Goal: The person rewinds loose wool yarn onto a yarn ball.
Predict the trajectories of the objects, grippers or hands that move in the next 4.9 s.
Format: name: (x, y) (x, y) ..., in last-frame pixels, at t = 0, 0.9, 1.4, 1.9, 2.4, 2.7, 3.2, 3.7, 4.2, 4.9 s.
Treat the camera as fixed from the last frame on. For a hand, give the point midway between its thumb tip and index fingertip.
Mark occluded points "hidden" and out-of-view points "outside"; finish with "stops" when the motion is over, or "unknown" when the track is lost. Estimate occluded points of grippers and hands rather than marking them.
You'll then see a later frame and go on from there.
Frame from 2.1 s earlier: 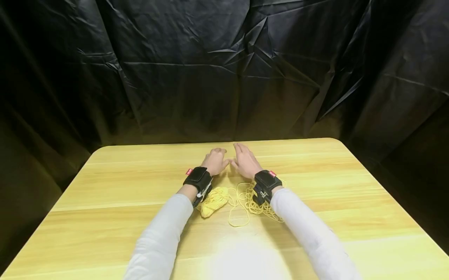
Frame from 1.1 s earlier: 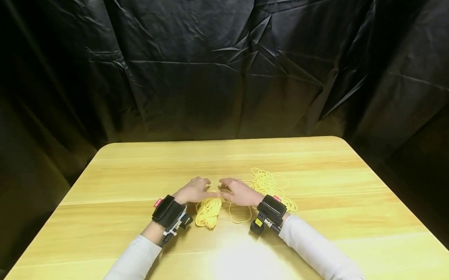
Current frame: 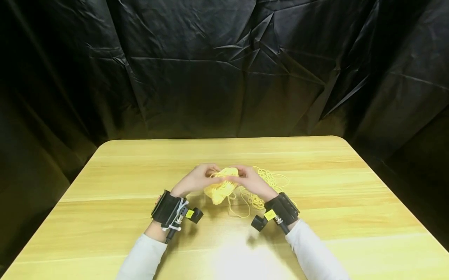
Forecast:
yellow yarn ball: (222, 184) (240, 160) (237, 161) (233, 156) (228, 147) (218, 139) (225, 144) (222, 145) (230, 165) (226, 162)
left hand: (219, 178) (227, 161) (226, 159) (226, 155) (218, 141) (207, 135) (215, 140) (213, 142) (224, 160) (221, 157)
right hand: (219, 175) (237, 153) (235, 155) (244, 149) (227, 167) (231, 177) (228, 163) (220, 179) unknown

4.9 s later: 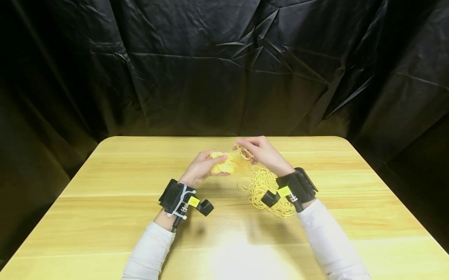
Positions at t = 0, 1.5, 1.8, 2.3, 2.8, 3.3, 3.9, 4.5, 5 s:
yellow yarn ball: (227, 163) (223, 147) (227, 150) (232, 165) (226, 163) (228, 154) (233, 168) (227, 165) (231, 158)
left hand: (223, 156) (215, 143) (218, 146) (225, 161) (222, 157) (220, 151) (227, 164) (225, 160) (222, 155)
right hand: (230, 147) (220, 170) (220, 179) (229, 158) (227, 155) (220, 179) (231, 163) (223, 159) (219, 181)

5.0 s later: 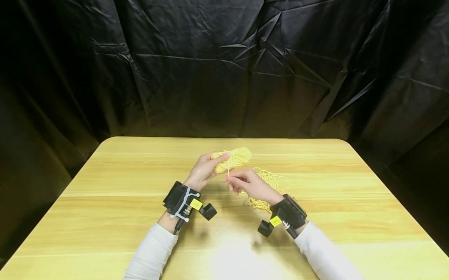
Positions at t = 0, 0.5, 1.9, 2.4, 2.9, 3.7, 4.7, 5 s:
yellow yarn ball: (232, 159) (236, 167) (231, 161) (235, 168) (234, 173) (228, 157) (235, 172) (231, 170)
left hand: (224, 156) (229, 163) (224, 157) (228, 165) (230, 169) (220, 153) (229, 168) (229, 167)
right hand: (221, 182) (234, 170) (222, 184) (236, 172) (231, 155) (222, 184) (235, 157) (230, 157)

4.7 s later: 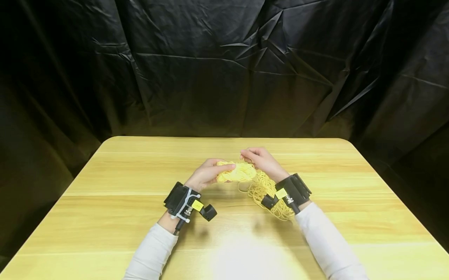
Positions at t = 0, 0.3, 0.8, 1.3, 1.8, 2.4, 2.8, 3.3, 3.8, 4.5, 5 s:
yellow yarn ball: (236, 172) (232, 170) (232, 165) (235, 168) (236, 173) (230, 172) (230, 165) (234, 169) (238, 179) (229, 176) (234, 169)
left hand: (230, 167) (230, 166) (226, 159) (227, 164) (230, 169) (228, 166) (223, 160) (228, 164) (232, 174) (227, 168) (228, 165)
right hand: (237, 156) (231, 157) (221, 183) (228, 181) (236, 163) (226, 162) (221, 180) (230, 181) (236, 166) (225, 172) (225, 192)

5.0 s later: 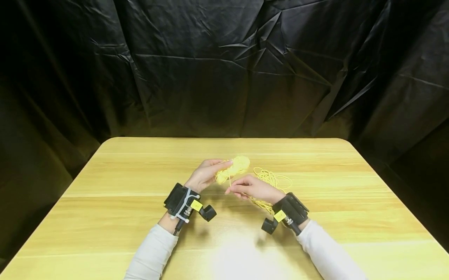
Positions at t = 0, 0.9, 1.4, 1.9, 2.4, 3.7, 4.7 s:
yellow yarn ball: (234, 170) (237, 180) (229, 176) (231, 170) (231, 172) (234, 182) (236, 182)
left hand: (227, 165) (232, 177) (228, 166) (228, 165) (227, 165) (233, 178) (234, 180)
right hand: (224, 192) (238, 162) (226, 171) (224, 185) (234, 182) (239, 168) (237, 166)

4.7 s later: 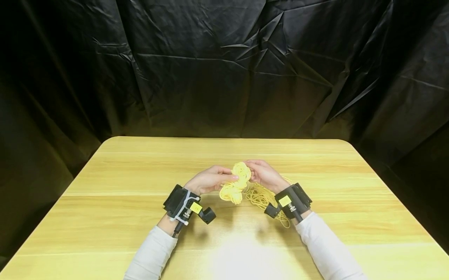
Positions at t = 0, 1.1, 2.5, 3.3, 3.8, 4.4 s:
yellow yarn ball: (236, 183) (225, 161) (236, 169) (225, 160) (229, 163) (235, 166)
left hand: (235, 180) (221, 156) (234, 164) (220, 157) (226, 161) (231, 161)
right hand: (237, 166) (216, 187) (236, 154) (222, 185) (228, 167) (233, 149)

